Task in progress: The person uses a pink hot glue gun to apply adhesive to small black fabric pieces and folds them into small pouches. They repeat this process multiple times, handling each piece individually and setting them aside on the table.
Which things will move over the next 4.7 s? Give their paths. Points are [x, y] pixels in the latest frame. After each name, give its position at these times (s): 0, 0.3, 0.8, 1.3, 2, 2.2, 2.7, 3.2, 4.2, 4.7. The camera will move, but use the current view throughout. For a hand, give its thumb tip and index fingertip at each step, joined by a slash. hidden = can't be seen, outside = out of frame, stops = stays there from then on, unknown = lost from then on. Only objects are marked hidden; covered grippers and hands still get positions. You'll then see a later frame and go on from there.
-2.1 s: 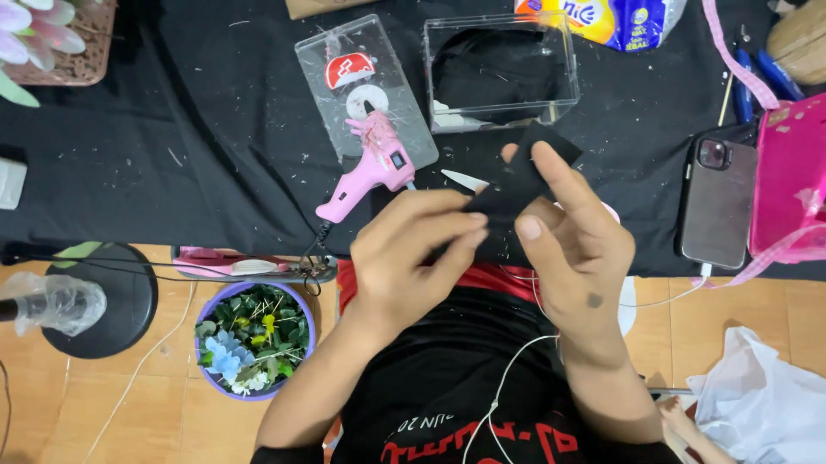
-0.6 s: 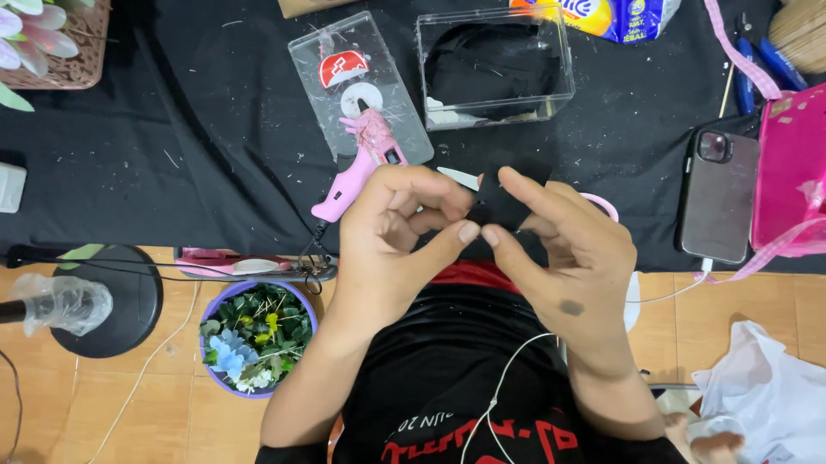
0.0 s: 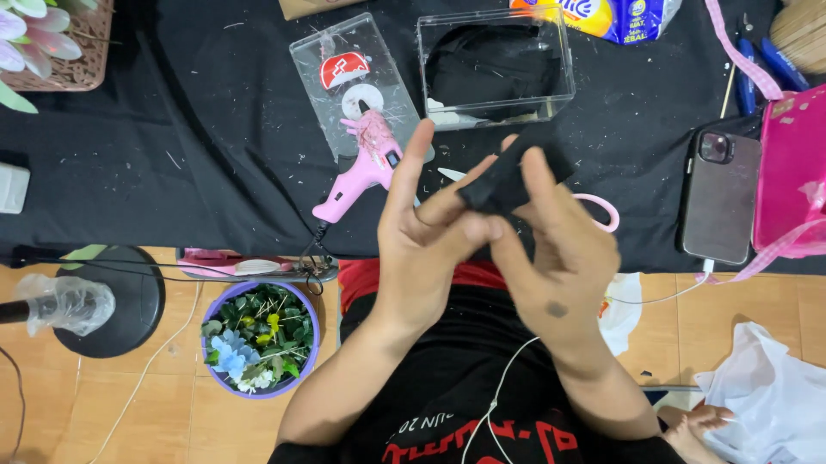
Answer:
pink hot glue gun: [370, 157] [370, 157] [370, 157] [370, 157] [370, 157] [370, 157] [370, 157] [370, 157] [298, 214] [403, 235]
small black fabric piece: [511, 175] [488, 210] [517, 220] [497, 211] [508, 206] [510, 198] [488, 182] hidden hidden hidden
small black fabric piece: hidden hidden hidden hidden hidden hidden hidden hidden [509, 147] [496, 175]
left hand: [489, 223]/[425, 130] [453, 199]/[429, 146] [497, 215]/[474, 120] [485, 215]/[449, 133] [518, 257]/[488, 120] [509, 249]/[427, 143] [478, 221]/[416, 125] outside [326, 249]/[361, 239] [436, 264]/[401, 227]
right hand: [492, 217]/[532, 156] [551, 208]/[514, 200] [511, 231]/[560, 192] [548, 236]/[532, 228] [521, 220]/[572, 189] [526, 221]/[565, 190] [502, 201]/[510, 210] [466, 66]/[484, 25] [501, 168]/[509, 111] [477, 195]/[477, 140]

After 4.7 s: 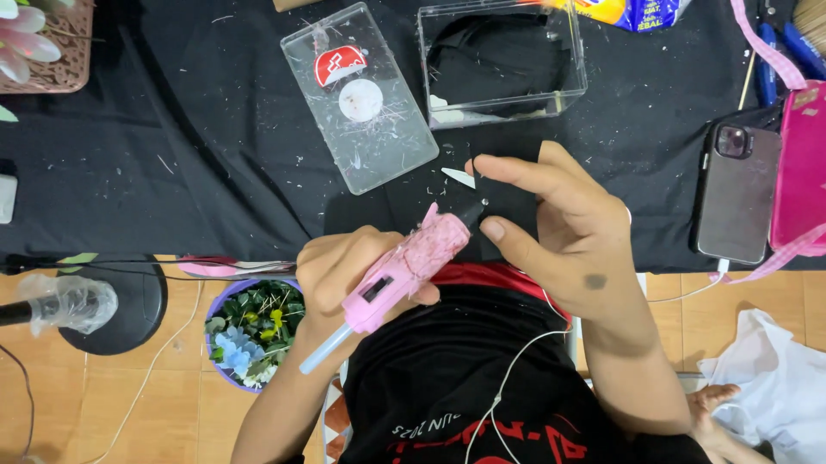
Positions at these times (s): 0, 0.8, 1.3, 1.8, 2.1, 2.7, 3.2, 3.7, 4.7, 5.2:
pink hot glue gun: [408, 267] [410, 262] [372, 158] stops
small black fabric piece: [506, 196] [498, 195] [519, 172] [507, 186] [523, 181] [523, 190] [517, 201] [523, 193] [491, 231] [498, 206]
left hand: [443, 293]/[405, 249] [448, 260]/[398, 263] [366, 187]/[344, 138] [470, 226]/[464, 221] [487, 231]/[466, 229] [477, 238]/[498, 238] [480, 234]/[448, 184] [485, 229]/[436, 132] [476, 218]/[478, 139] [495, 216]/[433, 119]
right hand: [485, 217]/[484, 159] [482, 221]/[477, 173] [512, 206]/[518, 143] [526, 229]/[516, 157] [504, 214]/[532, 157] [510, 223]/[524, 161] [497, 240]/[513, 173] [490, 232]/[524, 172] [501, 240]/[525, 236] [520, 214]/[546, 211]

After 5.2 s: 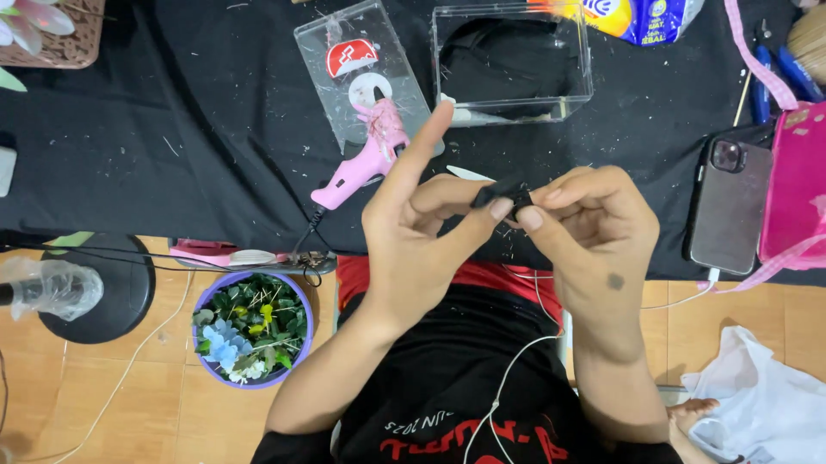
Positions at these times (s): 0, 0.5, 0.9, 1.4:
left hand: [503, 207]/[447, 109] [513, 217]/[479, 98] [509, 203]/[463, 104] [526, 216]/[466, 76]
right hand: [526, 208]/[552, 206] [521, 218]/[555, 223] [524, 218]/[550, 178] [544, 218]/[547, 226]

